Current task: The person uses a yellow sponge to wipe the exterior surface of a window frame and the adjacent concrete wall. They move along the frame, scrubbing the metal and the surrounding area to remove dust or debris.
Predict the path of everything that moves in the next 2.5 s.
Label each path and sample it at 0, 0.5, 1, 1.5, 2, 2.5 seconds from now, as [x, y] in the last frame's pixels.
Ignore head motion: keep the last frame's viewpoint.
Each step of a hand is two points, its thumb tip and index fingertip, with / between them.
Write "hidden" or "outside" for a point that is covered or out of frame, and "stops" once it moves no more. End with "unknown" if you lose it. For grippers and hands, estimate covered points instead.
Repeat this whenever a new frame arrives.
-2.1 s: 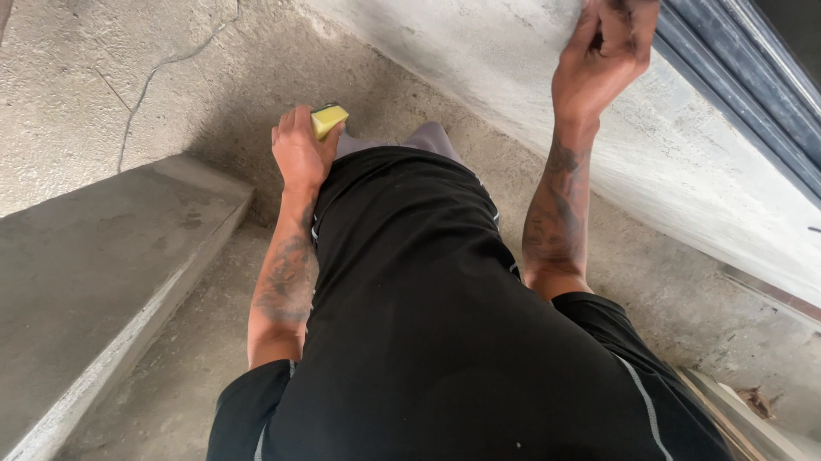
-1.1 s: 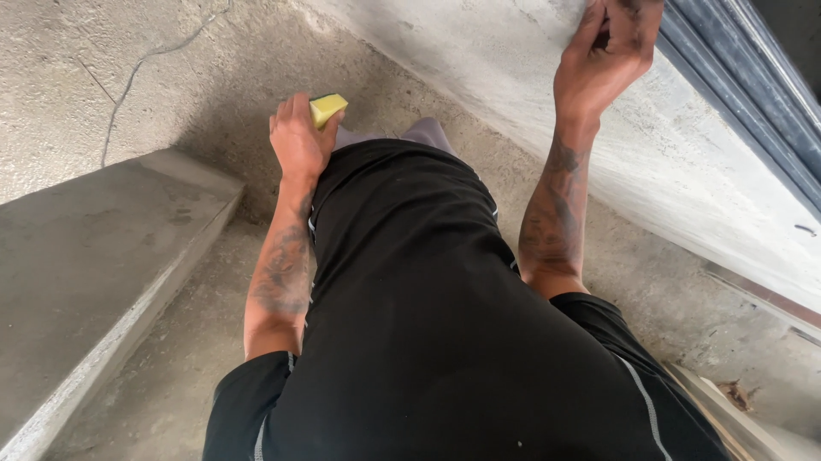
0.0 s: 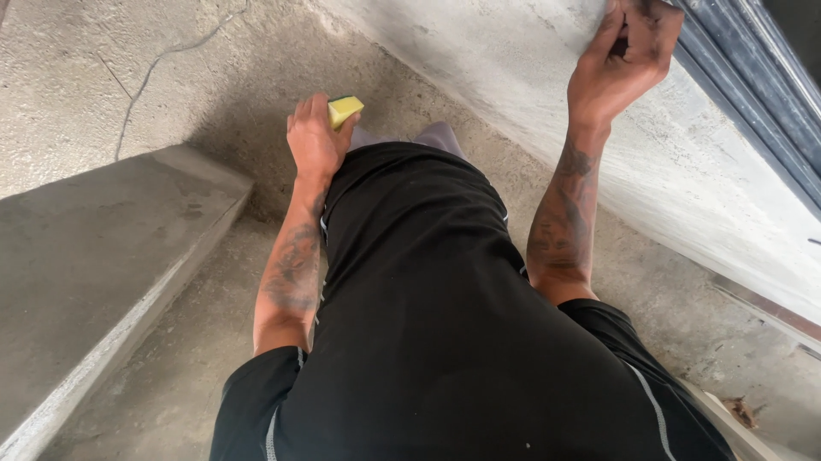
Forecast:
right hand: outside [622, 1]/outside [624, 3]/[609, 2] [619, 5]/[610, 42] [623, 1]/[617, 33] [613, 15]/[609, 11]

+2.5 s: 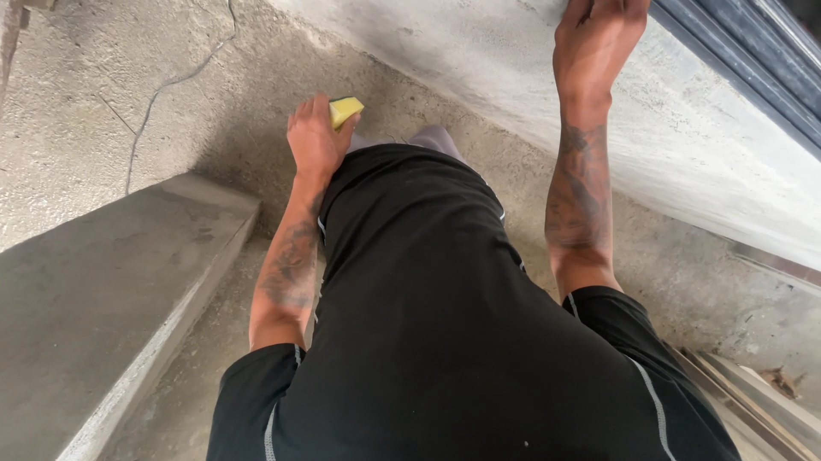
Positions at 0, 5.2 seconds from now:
yellow and green sponge: [344, 110] [286, 88]
left hand: [357, 115]/[328, 114] [307, 97]/[274, 80]

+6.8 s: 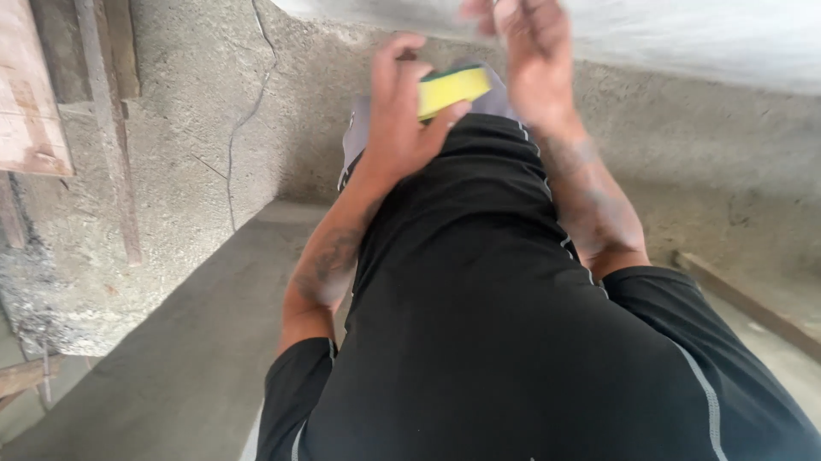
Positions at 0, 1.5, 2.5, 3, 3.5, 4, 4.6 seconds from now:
yellow and green sponge: [452, 90] outside outside outside outside outside outside
small metal nail: [494, 15] hidden outside outside outside outside outside
left hand: [460, 99]/[430, 70] outside outside outside outside outside outside
right hand: [497, 9]/[481, 19] outside outside outside outside outside outside

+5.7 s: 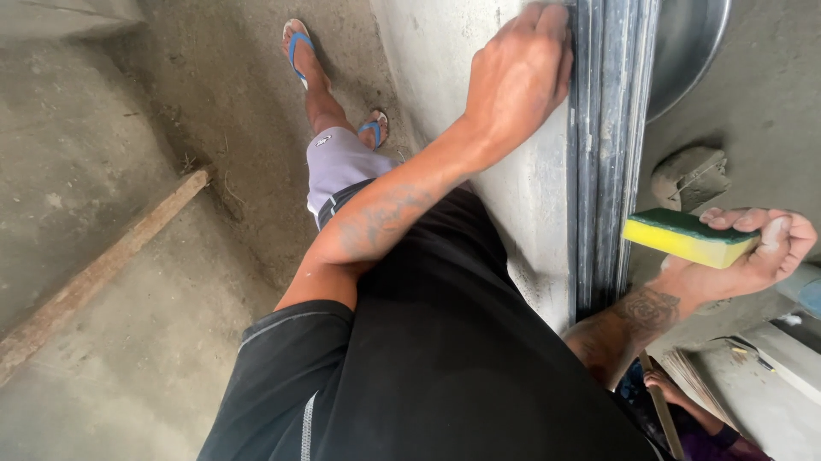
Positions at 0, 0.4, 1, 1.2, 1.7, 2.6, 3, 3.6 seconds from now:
small metal nail: hidden hidden [553, 24] [558, 31] hidden hidden hidden outside
left hand: [546, 49]/[552, 49] [540, 50]/[554, 40] [536, 40]/[532, 57] [531, 69]/[539, 74] [546, 56]/[552, 60] [550, 35]/[544, 44] [550, 32]/[544, 41] [537, 27]/[529, 33]
right hand: [780, 223]/[764, 228] [784, 218]/[755, 226] [775, 227]/[755, 234] [777, 228]/[756, 235] [776, 225]/[746, 239] [773, 230]/[743, 242] [776, 230]/[754, 240] [772, 244]/[729, 233]

